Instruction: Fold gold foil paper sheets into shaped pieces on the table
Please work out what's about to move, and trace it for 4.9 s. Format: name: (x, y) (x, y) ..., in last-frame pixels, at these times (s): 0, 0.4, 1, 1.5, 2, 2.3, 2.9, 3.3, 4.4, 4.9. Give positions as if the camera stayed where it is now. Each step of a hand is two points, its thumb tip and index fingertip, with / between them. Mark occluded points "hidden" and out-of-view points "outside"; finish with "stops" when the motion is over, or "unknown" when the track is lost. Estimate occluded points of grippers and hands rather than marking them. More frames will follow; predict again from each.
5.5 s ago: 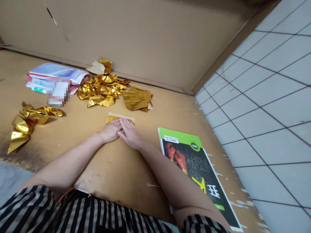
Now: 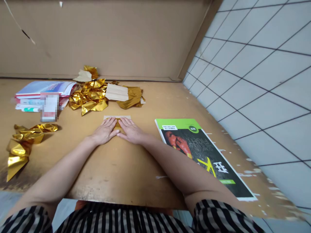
gold foil sheet with beige backing: (117, 123) (118, 122) (120, 123) (125, 121) (122, 120) (122, 121) (122, 121) (125, 121) (124, 122) (121, 121)
left hand: (119, 131)/(118, 121) (119, 130)/(117, 121) (119, 131)/(116, 120) (126, 129)/(123, 119) (124, 130)/(124, 118) (125, 129)/(124, 118) (115, 121)/(116, 116) (115, 122)/(116, 116) (117, 128)/(117, 125) (128, 133)/(128, 127)
right hand: (115, 133)/(117, 120) (116, 132)/(119, 121) (120, 132)/(123, 120) (124, 128)/(127, 119) (116, 130)/(117, 118) (121, 129)/(123, 119) (127, 124)/(124, 120) (134, 121)/(131, 115) (135, 126)/(130, 126) (129, 128)/(123, 122)

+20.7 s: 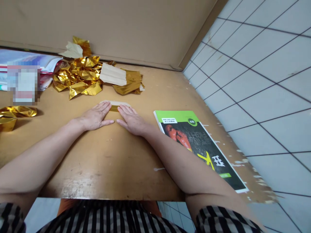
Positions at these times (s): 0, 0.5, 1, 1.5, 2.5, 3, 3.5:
left hand: (113, 122)/(111, 105) (115, 121)/(114, 106) (117, 123)/(117, 109) (114, 122)/(110, 105) (115, 122)/(114, 107) (115, 122)/(113, 107) (127, 124)/(123, 108)
right hand: (114, 120)/(115, 108) (115, 119)/(116, 107) (105, 124)/(109, 108) (115, 120)/(119, 108) (114, 119)/(117, 107) (113, 120)/(115, 108) (118, 118)/(118, 106)

